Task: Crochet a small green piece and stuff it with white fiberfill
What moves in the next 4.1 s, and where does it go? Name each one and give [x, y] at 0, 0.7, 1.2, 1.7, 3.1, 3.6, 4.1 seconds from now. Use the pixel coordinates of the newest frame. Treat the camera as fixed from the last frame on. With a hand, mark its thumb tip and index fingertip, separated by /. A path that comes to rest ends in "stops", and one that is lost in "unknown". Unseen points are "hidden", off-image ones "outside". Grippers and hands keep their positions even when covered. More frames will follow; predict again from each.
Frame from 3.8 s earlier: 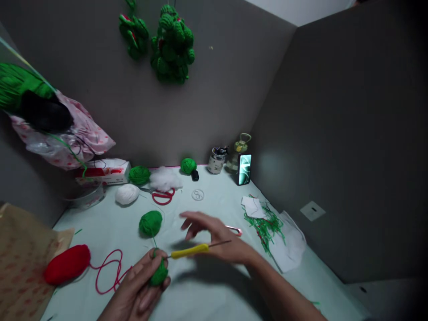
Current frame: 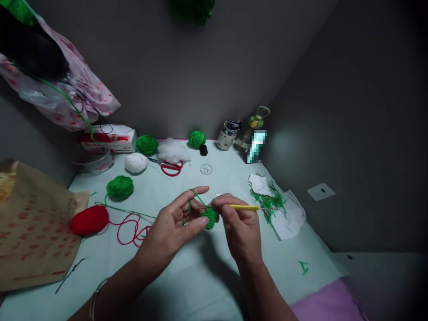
yellow-handled crochet hook: [243, 208] [247, 202] [251, 241] [241, 225] [250, 205] [230, 255] [248, 219]
left hand: [210, 214]/[208, 188] [208, 212]/[206, 188] [208, 213]/[202, 187] [211, 210]/[207, 188] [210, 215]/[214, 198] [211, 216]/[209, 193] [211, 214]/[209, 192]
right hand: [223, 204]/[216, 203] [235, 201]/[224, 206] [223, 224]/[210, 217] [219, 219]/[212, 216] [234, 205]/[224, 206] [215, 228]/[205, 218] [220, 215]/[210, 211]

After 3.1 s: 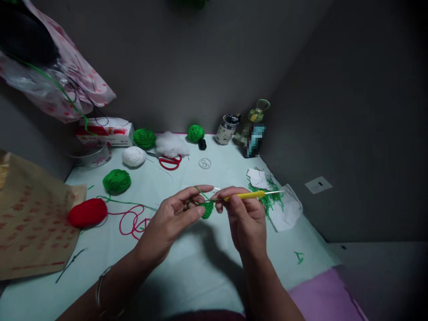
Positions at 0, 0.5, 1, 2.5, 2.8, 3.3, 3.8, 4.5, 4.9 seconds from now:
yellow-handled crochet hook: [247, 195] [226, 243] [245, 208] [253, 219] [246, 214] [252, 195] [257, 226] [254, 205] [247, 195]
left hand: [207, 205]/[211, 189] [209, 206]/[206, 185] [208, 204]/[207, 183] [208, 203]/[205, 198] [216, 207]/[208, 178] [207, 205]/[205, 179] [207, 203]/[208, 183] [206, 201]/[208, 184] [207, 206]/[210, 188]
right hand: [231, 195]/[221, 196] [212, 218]/[202, 207] [217, 205]/[207, 201] [227, 211]/[218, 207] [223, 207]/[215, 205] [238, 196]/[226, 199] [227, 213]/[219, 206] [230, 202]/[222, 202] [234, 196]/[224, 198]

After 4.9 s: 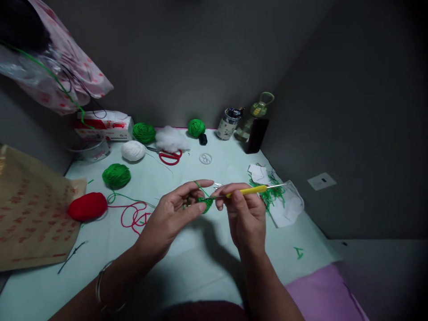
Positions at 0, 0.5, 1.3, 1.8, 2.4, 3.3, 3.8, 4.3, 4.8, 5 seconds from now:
yellow-handled crochet hook: [249, 191] [237, 241] [248, 218] [247, 192] [261, 212] [252, 202] [261, 202] [252, 191] [242, 236] [258, 202]
right hand: [235, 191]/[225, 193] [217, 214]/[206, 207] [222, 206]/[215, 200] [234, 192]/[223, 193] [234, 207]/[222, 204] [231, 199]/[220, 198] [233, 199]/[224, 198] [238, 192]/[226, 194] [221, 211]/[211, 205] [236, 200]/[225, 199]

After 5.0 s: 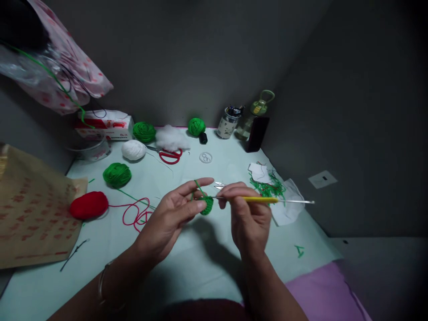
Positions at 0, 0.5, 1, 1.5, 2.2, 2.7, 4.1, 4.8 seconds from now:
small green crochet piece: [206, 205] [200, 199] [205, 204] [203, 204] [199, 199] [206, 204] [199, 199] [205, 203]
yellow-handled crochet hook: [257, 200] [264, 202] [252, 188] [232, 236] [264, 202] [251, 188] [261, 199] [255, 191]
right hand: [235, 197]/[224, 197] [235, 199]/[224, 197] [236, 191]/[225, 193] [219, 211]/[208, 204] [233, 199]/[223, 196] [237, 189]/[224, 191] [231, 196]/[223, 195] [237, 192]/[226, 194]

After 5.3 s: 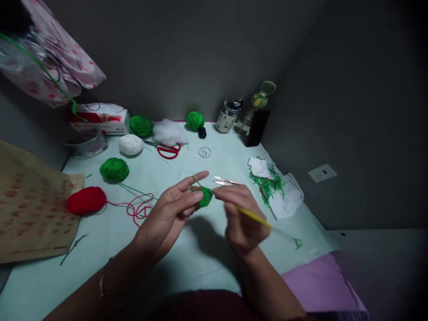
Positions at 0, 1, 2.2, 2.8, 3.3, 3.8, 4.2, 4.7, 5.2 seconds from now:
yellow-handled crochet hook: [253, 217] [246, 183] [245, 194] [244, 194] [226, 214] [246, 184] [251, 182] [246, 214] [246, 194]
right hand: [225, 202]/[214, 195] [228, 183]/[218, 182] [221, 191]/[212, 188] [220, 192]/[211, 187] [215, 195]/[206, 189] [227, 183]/[219, 182] [235, 183]/[224, 186] [217, 202]/[207, 195] [220, 192]/[210, 188]

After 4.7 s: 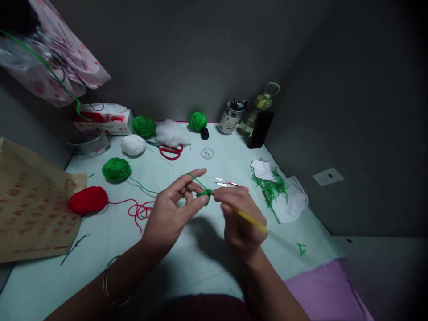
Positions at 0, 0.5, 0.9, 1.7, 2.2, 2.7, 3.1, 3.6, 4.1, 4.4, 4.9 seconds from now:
yellow-handled crochet hook: [250, 219] [251, 198] [259, 195] [248, 226] [245, 198] [246, 195] [250, 184] [247, 222] [223, 230] [247, 196] [252, 185]
left hand: [210, 196]/[206, 172] [209, 196]/[209, 173] [208, 193]/[210, 177] [208, 198]/[207, 176] [211, 198]/[211, 177] [209, 195]/[212, 177] [205, 195]/[210, 179] [208, 194]/[210, 176] [208, 195]/[210, 177] [208, 196]/[212, 178] [208, 198]/[211, 181]
right hand: [220, 206]/[211, 198] [224, 195]/[213, 192] [234, 194]/[224, 193] [220, 206]/[209, 198] [221, 195]/[212, 193] [229, 192]/[219, 192] [237, 187]/[225, 190] [223, 205]/[213, 197] [214, 206]/[207, 196] [230, 192]/[219, 192] [237, 187]/[226, 191]

